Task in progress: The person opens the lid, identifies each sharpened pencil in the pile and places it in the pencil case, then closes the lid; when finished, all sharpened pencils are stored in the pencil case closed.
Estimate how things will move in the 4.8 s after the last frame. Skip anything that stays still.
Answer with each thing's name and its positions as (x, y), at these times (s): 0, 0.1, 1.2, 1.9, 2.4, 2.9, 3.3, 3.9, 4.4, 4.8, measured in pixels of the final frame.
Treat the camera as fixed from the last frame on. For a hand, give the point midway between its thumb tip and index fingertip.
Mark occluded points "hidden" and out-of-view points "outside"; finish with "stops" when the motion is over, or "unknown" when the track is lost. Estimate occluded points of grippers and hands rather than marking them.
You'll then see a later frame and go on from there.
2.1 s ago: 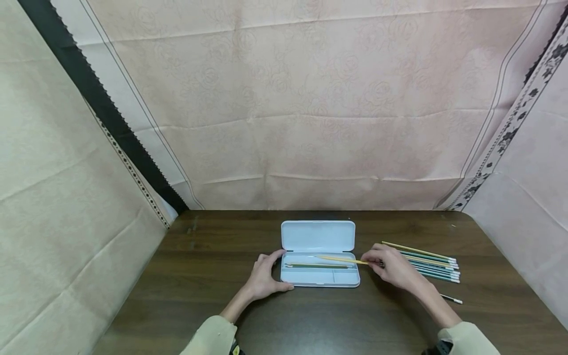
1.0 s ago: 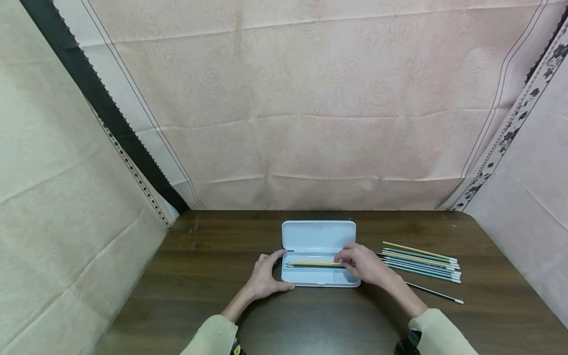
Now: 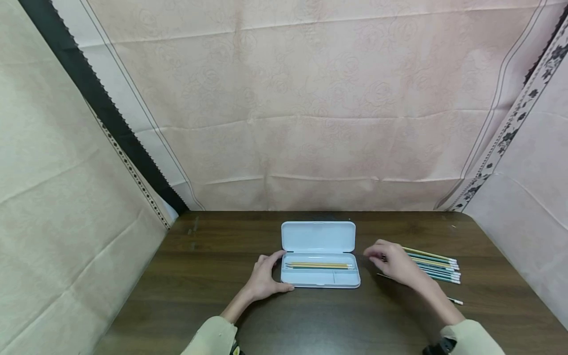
teal pencil: (423, 274) (423, 274) (423, 274) (423, 274) (418, 272) (414, 271) (406, 269) (391, 265) (376, 264) (364, 263)
right hand: (365, 258) (378, 259) (434, 278) (435, 279) (435, 280) (432, 277) (424, 275) (407, 271) (392, 269) (379, 267)

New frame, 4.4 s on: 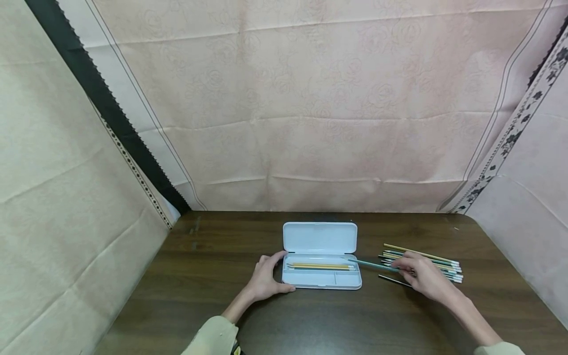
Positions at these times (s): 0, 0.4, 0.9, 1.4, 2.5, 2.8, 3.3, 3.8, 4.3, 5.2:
teal pencil: (377, 265) (365, 264) (345, 263) (332, 262) (320, 260) stops
right hand: (394, 270) (381, 269) (364, 268) (351, 265) (335, 263) (334, 264) (362, 260) (413, 270) (431, 276) (433, 278)

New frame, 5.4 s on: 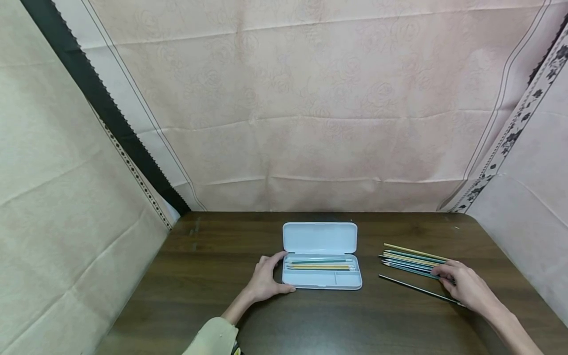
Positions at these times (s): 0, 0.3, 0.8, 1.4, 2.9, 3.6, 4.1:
teal pencil: (420, 272) (418, 271) (407, 266) (391, 266) (341, 263) (325, 262) (318, 260)
right hand: (434, 278) (433, 278) (422, 272) (406, 271) (360, 265) (344, 265) (334, 263)

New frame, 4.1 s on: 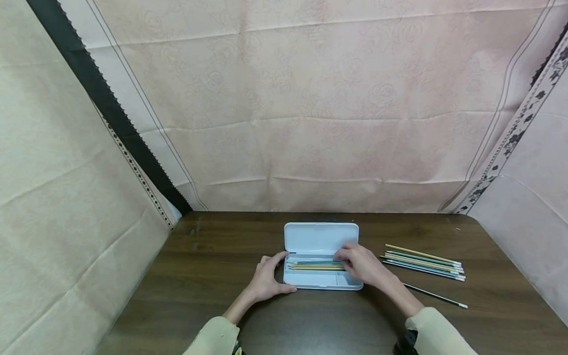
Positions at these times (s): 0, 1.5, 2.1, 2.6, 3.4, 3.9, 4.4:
right hand: (335, 263) (420, 265) (441, 270) (442, 273) (439, 273) (438, 272) (432, 271)

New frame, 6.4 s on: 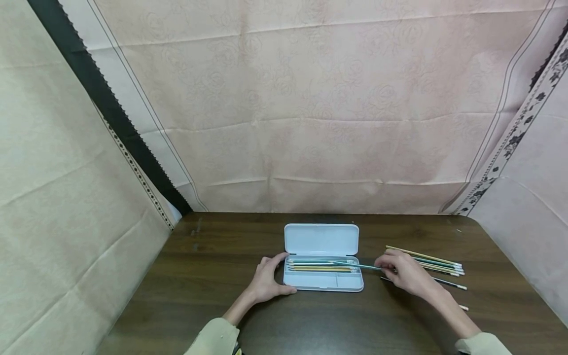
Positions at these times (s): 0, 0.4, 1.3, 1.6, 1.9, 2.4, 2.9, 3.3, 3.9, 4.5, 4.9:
teal pencil: (356, 265) (343, 264) (322, 265) stops
right hand: (377, 270) (365, 267) (341, 269) (337, 270) (335, 270) (359, 262) (401, 260) (422, 259) (435, 261) stops

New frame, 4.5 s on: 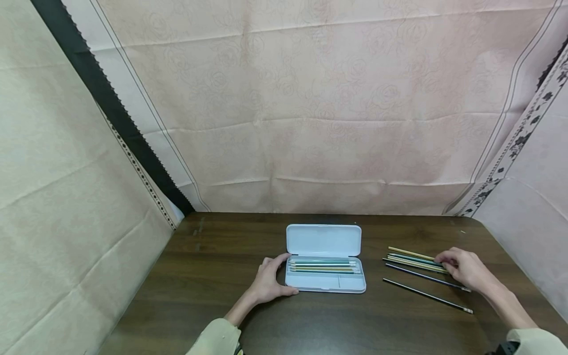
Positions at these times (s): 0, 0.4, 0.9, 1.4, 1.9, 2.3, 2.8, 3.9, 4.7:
teal pencil: (424, 261) (424, 261) (423, 260) (422, 259) (419, 259) (413, 260) (402, 261) (374, 262) (340, 263)
right hand: (438, 265) (437, 264) (436, 264) (435, 264) (431, 264) (426, 265) (418, 266) (386, 266) (357, 266)

